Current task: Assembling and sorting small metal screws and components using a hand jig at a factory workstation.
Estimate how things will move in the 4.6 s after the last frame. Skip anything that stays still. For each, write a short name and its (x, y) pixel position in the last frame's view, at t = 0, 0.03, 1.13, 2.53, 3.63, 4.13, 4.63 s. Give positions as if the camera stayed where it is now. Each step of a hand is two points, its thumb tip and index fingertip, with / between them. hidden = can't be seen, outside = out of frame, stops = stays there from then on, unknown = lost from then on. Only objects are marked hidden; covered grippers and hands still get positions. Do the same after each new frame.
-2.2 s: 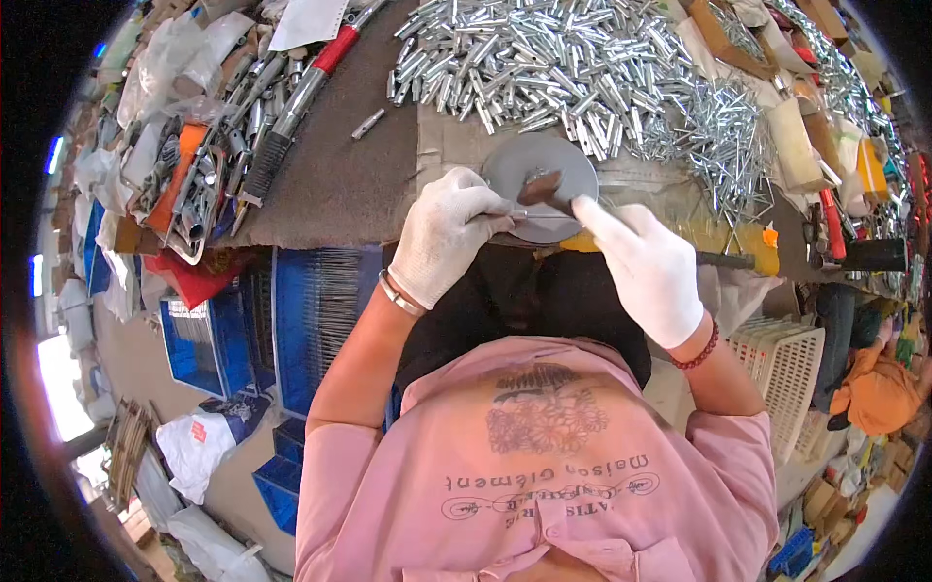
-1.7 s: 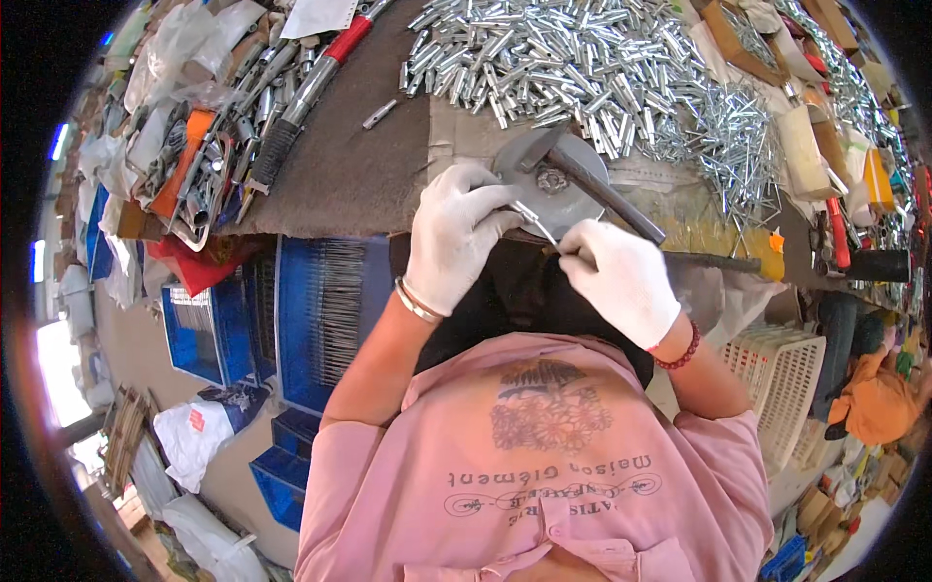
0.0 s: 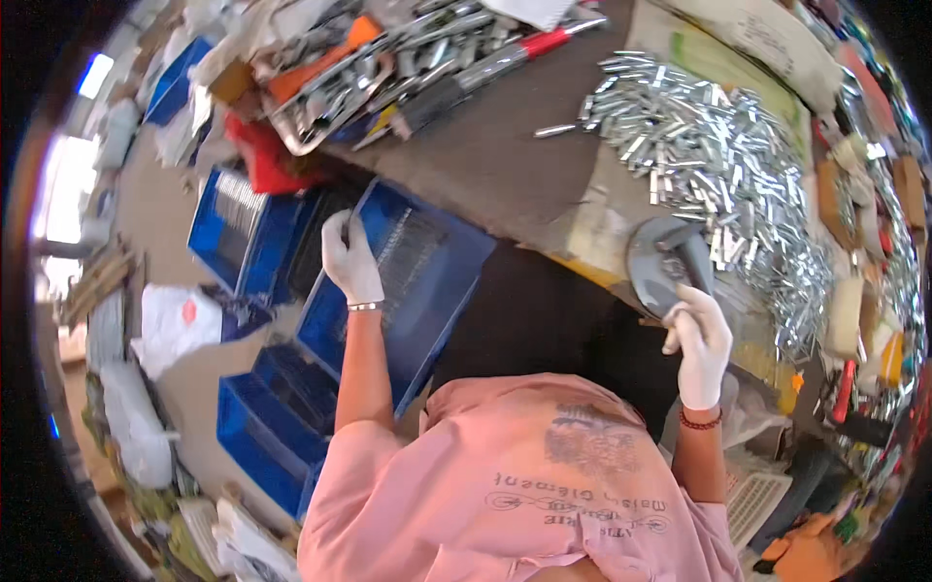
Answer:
silver metal socket: (553, 131) (553, 131) (643, 274) (639, 283) (639, 281) (643, 282) (634, 281)
thin metal rod: hidden hidden (764, 332) (654, 293) (662, 295) (648, 289) hidden
left hand: (357, 217)/(349, 213) (372, 202)/(364, 197) (619, 276)/(631, 268) (617, 282)/(624, 275) stops
right hand: (681, 314)/(677, 290) (680, 315)/(675, 291) (719, 316)/(713, 301) (742, 281)/(740, 277) (724, 279)/(724, 279) (660, 276)/(661, 275) (660, 285)/(658, 282)

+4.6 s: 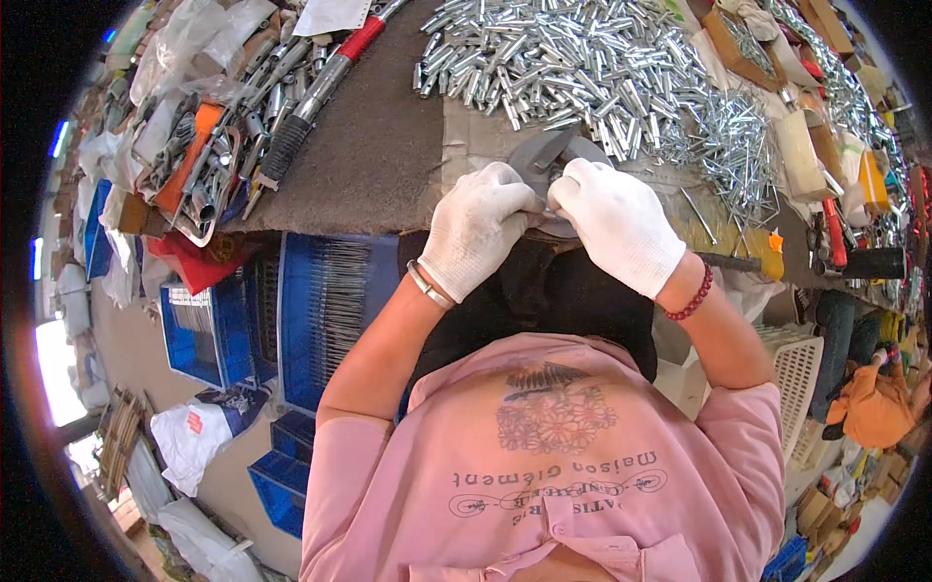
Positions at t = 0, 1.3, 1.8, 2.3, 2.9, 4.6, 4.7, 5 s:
hammer with dark handle: (558, 151) (596, 176) stops
silver metal socket: (536, 215) (537, 217) (537, 217) (400, 240) hidden hidden hidden hidden
thin metal rod: hidden (571, 220) (551, 258) (434, 285) hidden hidden hidden hidden
thin metal rod: hidden hidden hidden hidden hidden (584, 217) (582, 216) (564, 209)
left hand: (527, 223)/(529, 216) (524, 226)/(523, 214) (521, 245)/(514, 200) (410, 263)/(387, 238) (341, 326)/(330, 326) (532, 211)/(539, 200) (534, 210)/(540, 200) (524, 204)/(522, 196)
right hand: (568, 208)/(565, 206) (607, 220)/(611, 204) (557, 294)/(552, 280) (594, 239)/(583, 192) (610, 217)/(597, 182) (603, 219)/(600, 212) (603, 218)/(601, 215) (599, 210)/(598, 211)

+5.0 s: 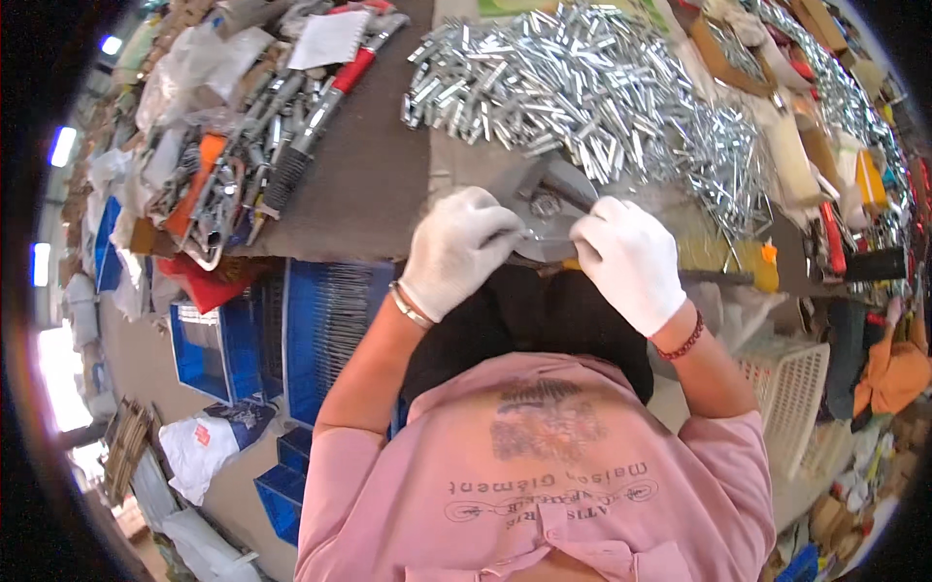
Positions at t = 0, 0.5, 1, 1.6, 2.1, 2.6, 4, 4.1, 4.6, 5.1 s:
hammer with dark handle: (571, 191) (571, 191) (571, 191) (571, 191) (571, 191) (576, 195) (630, 220) (622, 250) (588, 212) (584, 204)
thin metal rod: (553, 240) (558, 246) (569, 245) (545, 244) (553, 245) (560, 245) (571, 248) (572, 247) (572, 248) (550, 278)
left hand: (514, 237)/(512, 229) (520, 250)/(518, 242) (513, 252)/(515, 244) (521, 251)/(520, 244) (520, 252)/(520, 243) (520, 252)/(521, 245) (519, 256)/(518, 245) (518, 255)/(517, 244) (524, 257)/(516, 247) (511, 256)/(512, 230)
right hand: (587, 239)/(586, 241) (583, 249)/(584, 250) (654, 203)/(651, 199) (545, 226)/(524, 203) (552, 237)/(523, 193) (590, 236)/(574, 192) (645, 264)/(646, 224) (637, 283)/(624, 255) (619, 245)/(611, 203) (563, 303)/(561, 290)

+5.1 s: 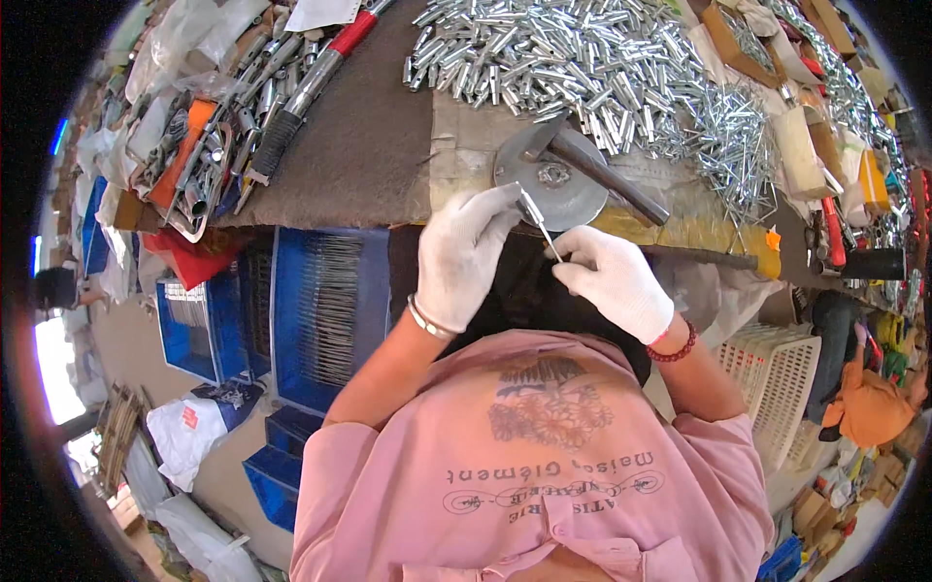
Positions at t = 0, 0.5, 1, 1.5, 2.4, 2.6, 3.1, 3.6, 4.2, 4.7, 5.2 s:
silver metal socket: (530, 207) (491, 208) (329, 335) hidden hidden hidden hidden hidden hidden hidden hidden
thin metal rod: (550, 243) (516, 262) hidden hidden hidden hidden hidden hidden hidden hidden hidden
bunch of silver metal sockets: hidden hidden hidden hidden (494, 57) (493, 53) (460, 92) (441, 108) (447, 91) (437, 130) (437, 130)
silver metal socket: hidden hidden hidden hidden hidden hidden hidden hidden hidden (440, 158) (529, 200)
thin metal rod: hidden hidden hidden hidden hidden hidden hidden hidden hidden (725, 236) (700, 211)
left hand: (509, 218)/(511, 191) (498, 235)/(470, 191) (337, 334)/(327, 336) (313, 324)/(308, 333) (561, 97)/(549, 50) (554, 86)/(540, 56) (488, 89)/(481, 68) (458, 135)/(459, 113) (461, 133)/(474, 97) (469, 163)/(454, 140) (532, 214)/(539, 189)
right hand: (562, 270)/(560, 256) (536, 294)/(527, 254) (605, 206)/(591, 168) (596, 224)/(585, 188) (576, 229)/(558, 206) (571, 227)/(555, 204) (550, 244)/(538, 219) (555, 241)/(544, 215) (557, 235)/(547, 210) (732, 245)/(738, 242) (709, 215)/(709, 210)

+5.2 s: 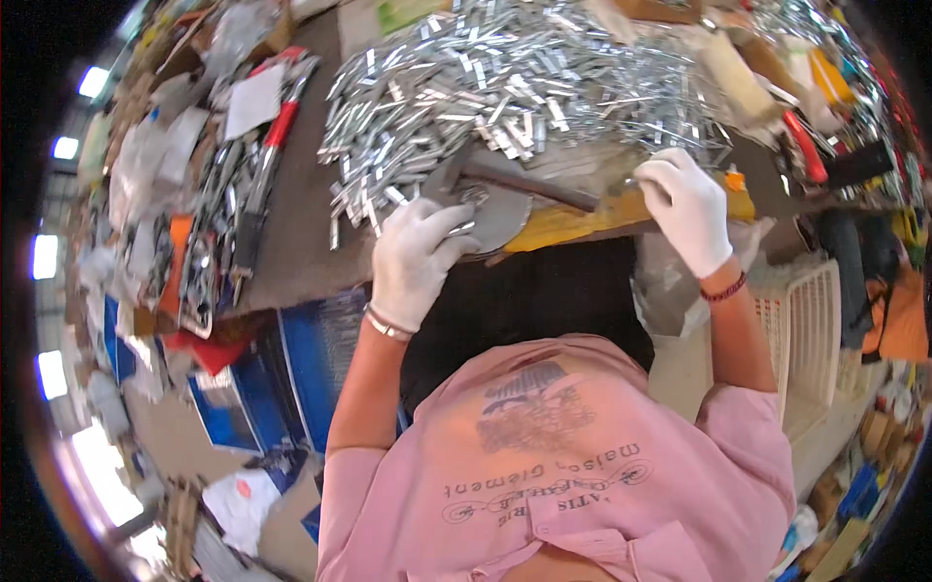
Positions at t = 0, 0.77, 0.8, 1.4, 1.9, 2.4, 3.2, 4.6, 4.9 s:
hammer with dark handle: (517, 182) (517, 182) (517, 182) (517, 182) (517, 182) (517, 182) (506, 177) (499, 176) (499, 176)
silver metal socket: (460, 230) (464, 236) (464, 236) (467, 235) (465, 237) (473, 234) (472, 234) (469, 236) (435, 251)
thin metal rod: (635, 180) (485, 231) (484, 231) (479, 235) (507, 227) (503, 228) (507, 223) (494, 269) (479, 300)
left hand: (469, 242)/(466, 218) (457, 248)/(453, 237) (458, 248)/(453, 238) (456, 249)/(455, 239) (458, 249)/(457, 240) (464, 247)/(460, 242) (466, 246)/(461, 239) (465, 266)/(441, 224) (446, 273)/(420, 241)
right hand: (647, 181)/(642, 176) (510, 227)/(507, 228) (509, 227)/(506, 228) (493, 230)/(494, 232) (572, 145)/(574, 150) (487, 230)/(483, 224) (534, 194)/(513, 168) (510, 300)/(506, 292) (500, 312)/(480, 283)

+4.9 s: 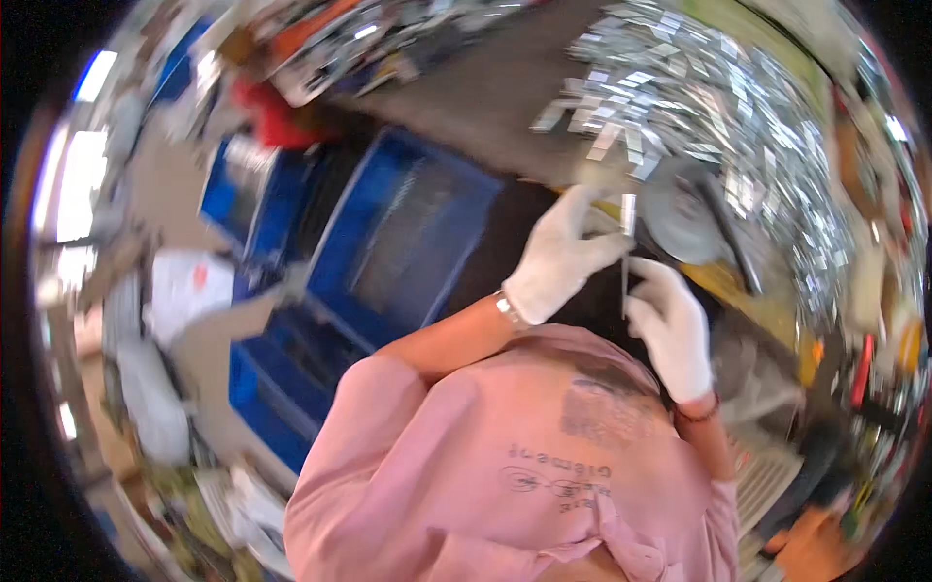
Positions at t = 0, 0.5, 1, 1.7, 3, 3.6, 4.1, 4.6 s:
silver metal socket: (628, 214) (385, 253) hidden hidden hidden hidden hidden hidden
silver metal socket: hidden hidden hidden (568, 119) (650, 219) (658, 224) (654, 225) (659, 219)
left hand: (627, 240)/(616, 192) (392, 255)/(380, 250) (351, 258)/(339, 257) (585, 138)/(580, 103) (643, 227)/(647, 216) stops
right hand: (630, 305)/(631, 268) (723, 262)/(720, 230) (710, 259)/(703, 230) (743, 314)/(749, 307) (698, 250)/(693, 249) (688, 250)/(685, 248) (731, 245)/(731, 231) (762, 238)/(762, 237)

